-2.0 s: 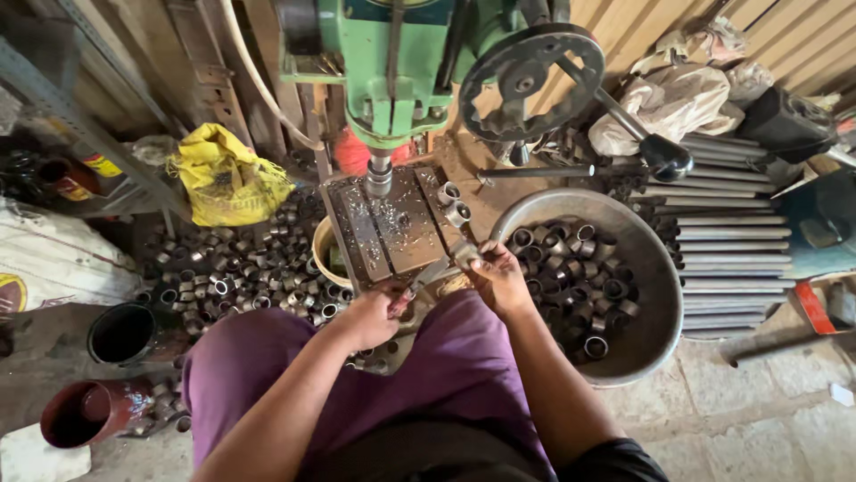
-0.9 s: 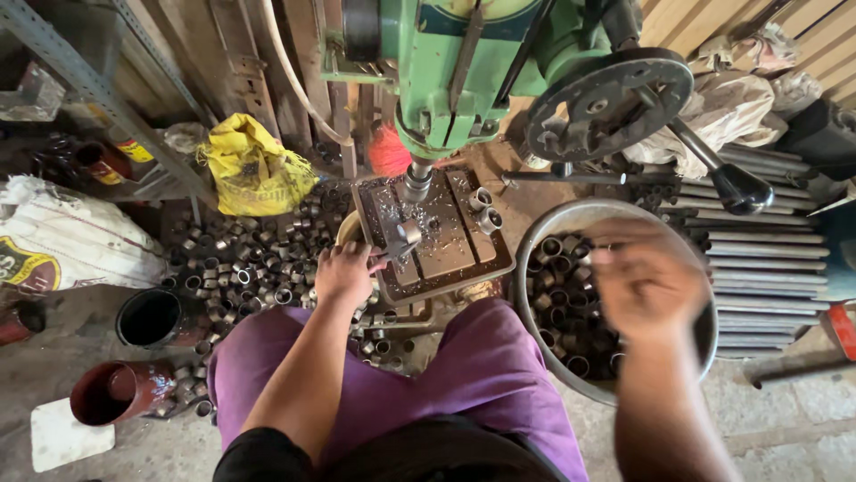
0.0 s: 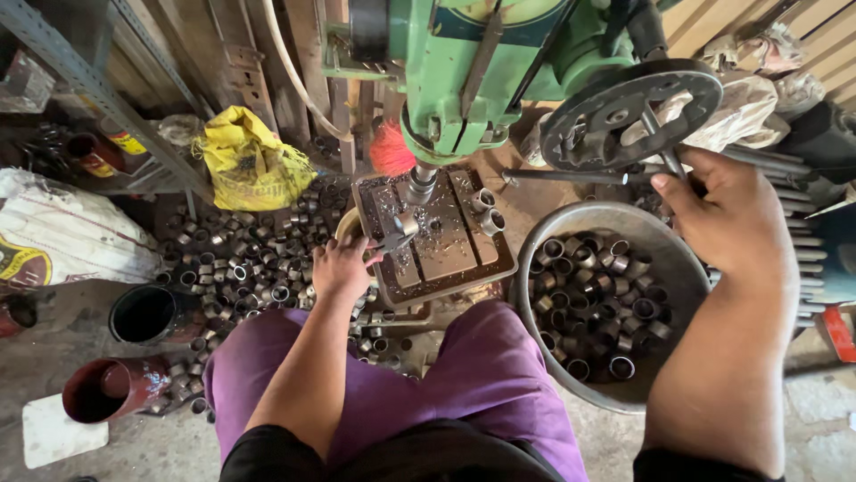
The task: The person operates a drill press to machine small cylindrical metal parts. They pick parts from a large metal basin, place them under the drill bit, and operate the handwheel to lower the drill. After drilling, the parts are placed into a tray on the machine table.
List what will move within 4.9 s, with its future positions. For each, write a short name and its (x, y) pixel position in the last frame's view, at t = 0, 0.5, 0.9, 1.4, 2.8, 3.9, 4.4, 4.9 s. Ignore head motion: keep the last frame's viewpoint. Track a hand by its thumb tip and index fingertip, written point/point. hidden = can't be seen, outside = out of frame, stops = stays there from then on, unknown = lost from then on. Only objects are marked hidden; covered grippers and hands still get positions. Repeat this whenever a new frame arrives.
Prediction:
drill press feed lever with black knobs: (667, 153) (632, 169) (626, 169) (619, 162) (599, 164) (644, 164) (629, 164) (669, 180)
right hand: (658, 181)/(662, 174) (614, 186)/(611, 188) (611, 185)/(615, 203) (609, 180)/(608, 199) (596, 153)/(580, 165) (629, 188)/(629, 161) (619, 192)/(620, 160) (725, 222)/(766, 186)

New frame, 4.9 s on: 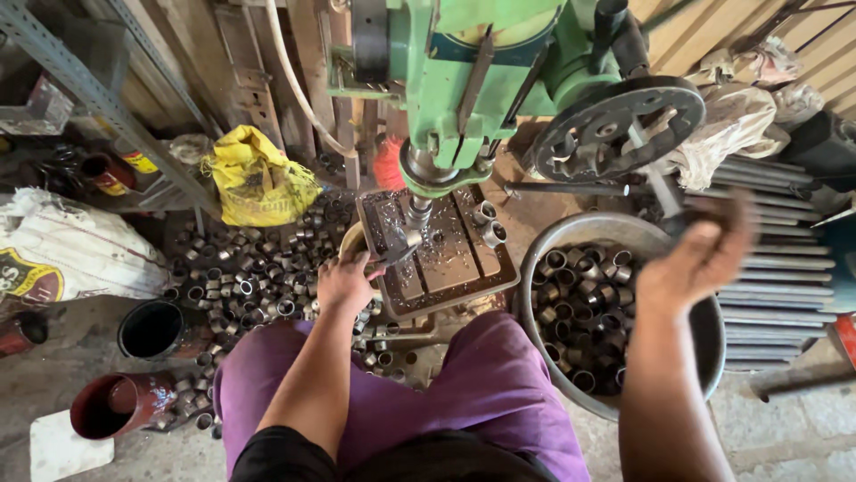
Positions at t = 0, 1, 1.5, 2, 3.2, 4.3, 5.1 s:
red-handled pliers: (389, 258) (377, 249) (300, 288) (348, 268) (436, 301) (384, 261) (380, 256)
drill press feed lever with black knobs: (659, 187) (705, 163) (705, 163) (705, 163) (705, 163) (705, 163) (630, 171)
short steel pipe sleeve: (411, 237) (395, 225) hidden hidden hidden hidden hidden
short steel pipe sleeve: hidden hidden hidden (579, 263) (500, 296) (406, 242) (403, 235)
left hand: (382, 275)/(368, 260) (362, 287)/(355, 260) (310, 307)/(294, 280) (329, 309)/(329, 289) (393, 333)/(409, 318) (375, 272)/(364, 261) (376, 266)/(362, 252)
right hand: (713, 227)/(751, 192) (584, 287)/(588, 280) (564, 265)/(558, 258) (578, 264)/(586, 259) (525, 275)/(495, 256) (670, 245)/(680, 228) (626, 201)/(622, 193)

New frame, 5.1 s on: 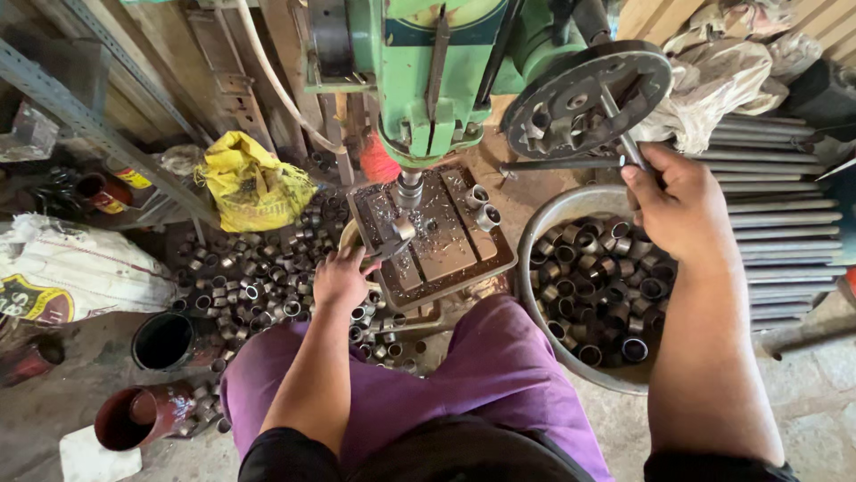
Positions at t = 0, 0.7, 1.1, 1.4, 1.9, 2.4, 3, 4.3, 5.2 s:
drill press feed lever with black knobs: (627, 142) (611, 149) (611, 152) (608, 150) (603, 158) (601, 178) (593, 171) (618, 147) (645, 158)
left hand: (379, 262)/(364, 249) (382, 262)/(368, 251) (385, 262)/(369, 246) (385, 262)/(370, 248) (383, 262)/(367, 248) (381, 266)/(364, 255) (383, 265)/(364, 251) (382, 264)/(365, 254) (359, 277)/(353, 244)
right hand: (626, 173)/(621, 165) (603, 172)/(608, 163) (603, 171)/(608, 162) (601, 167)/(608, 159) (594, 170)/(602, 161) (630, 63)/(613, 56) (719, 60)/(680, 41) (609, 166)/(608, 176) (800, 223)/outside

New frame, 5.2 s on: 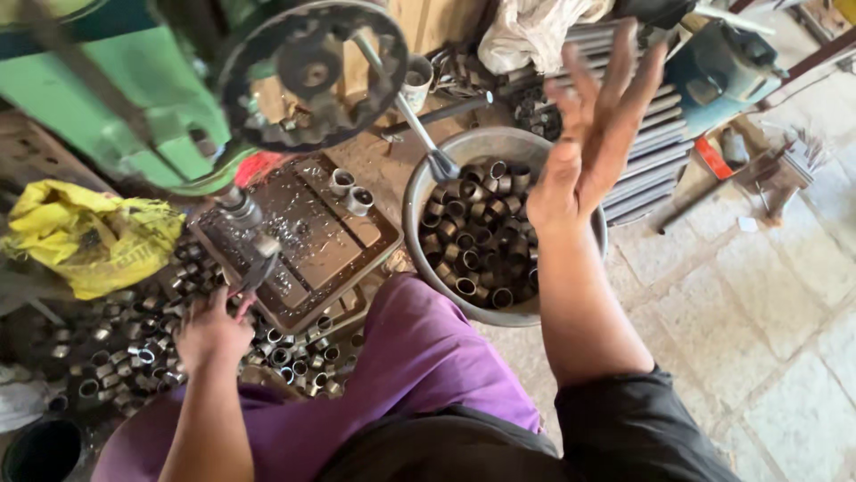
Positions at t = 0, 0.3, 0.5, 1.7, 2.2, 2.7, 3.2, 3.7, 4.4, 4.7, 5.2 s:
red-handled pliers: (253, 281) (249, 293) (221, 306) (337, 317) (334, 331) (326, 330) (255, 299) (257, 289) stops
drill press feed lever with black knobs: (417, 127) (474, 92) (474, 92) (474, 92) (474, 92) (474, 92) (474, 92) (451, 106) (429, 133) (421, 134) (439, 127)
short steel pipe sleeve: (266, 246) (264, 259) (232, 265) hidden hidden hidden hidden hidden hidden hidden hidden
short steel pipe sleeve: hidden hidden hidden (386, 295) (383, 303) (364, 297) (266, 269) (268, 258) stops
left hand: (242, 319)/(222, 286) (235, 333)/(222, 302) (217, 345)/(200, 326) (302, 362)/(326, 343) (310, 359)/(310, 345) (297, 362)/(305, 344) (251, 310)/(231, 306) (250, 302)/(232, 294) (253, 303)/(233, 295) (255, 307)/(239, 296) (256, 302)/(239, 288)
right hand: (567, 152)/(647, 74) (501, 176)/(500, 172) (491, 200)/(480, 182) (390, 285)/(365, 247) (362, 276)/(337, 282) (354, 254)/(336, 270) (402, 250)/(393, 231) (480, 140)/(483, 104) (437, 156)/(435, 141) (424, 166)/(419, 162) (442, 164)/(440, 164)

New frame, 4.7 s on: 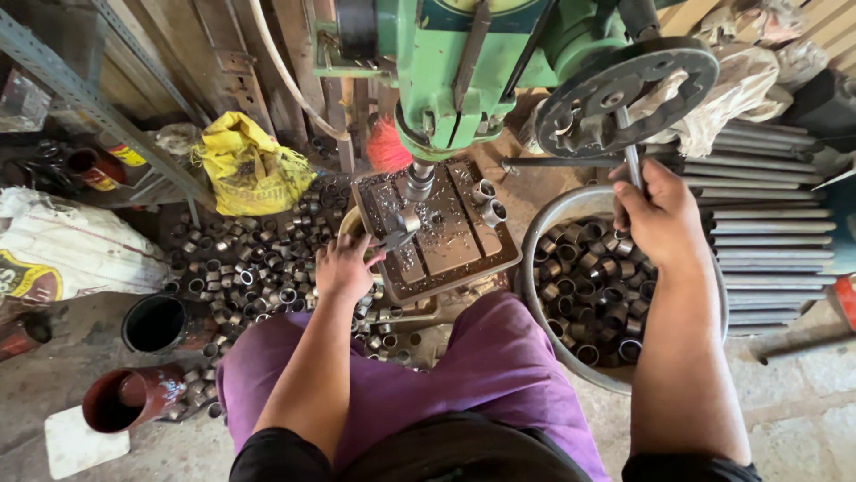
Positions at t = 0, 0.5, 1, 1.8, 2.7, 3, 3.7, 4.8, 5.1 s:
drill press feed lever with black knobs: (631, 155) (655, 155) (628, 161) (618, 159) (602, 174) (609, 170) (647, 149) (710, 161) (680, 173)
left hand: (381, 254)/(368, 239) (384, 250)/(373, 233) (382, 252)/(369, 236) (384, 252)/(371, 238) (383, 247)/(367, 238) (382, 245)/(369, 235) (382, 249)/(369, 234) (383, 251)/(369, 232) (355, 264)/(356, 246)
right hand: (616, 185)/(611, 181) (638, 191)/(633, 189) (611, 186)/(609, 184) (604, 175)/(602, 175) (666, 83)/(630, 67) outside (636, 179)/(631, 166) (728, 204)/outside (724, 239)/(819, 224)

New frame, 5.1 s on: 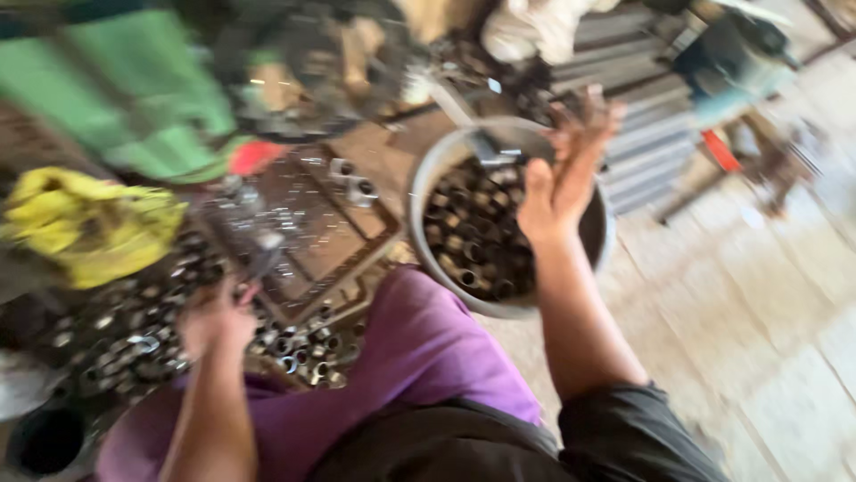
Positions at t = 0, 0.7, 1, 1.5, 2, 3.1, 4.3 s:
red-handled pliers: (257, 276) (184, 335) (214, 303) (367, 308) (348, 320) (264, 264) (262, 264)
drill press feed lever with black knobs: (461, 118) (488, 75) (488, 75) (488, 75) (488, 75) (462, 74) (432, 106)
short steel pipe sleeve: hidden hidden (504, 235) (402, 271) (373, 287) (277, 235) (275, 234)
left hand: (240, 306)/(234, 287) (201, 362)/(190, 349) (232, 343)/(230, 324) (332, 354)/(352, 334) (321, 368)/(336, 333) (259, 278)/(239, 278) (257, 279)/(239, 276)
right hand: (539, 164)/(614, 119) (555, 249)/(554, 247) (517, 241)/(516, 229) (419, 259)/(397, 257) (391, 271)/(371, 277) (478, 101)/(484, 95) (429, 129)/(430, 111)

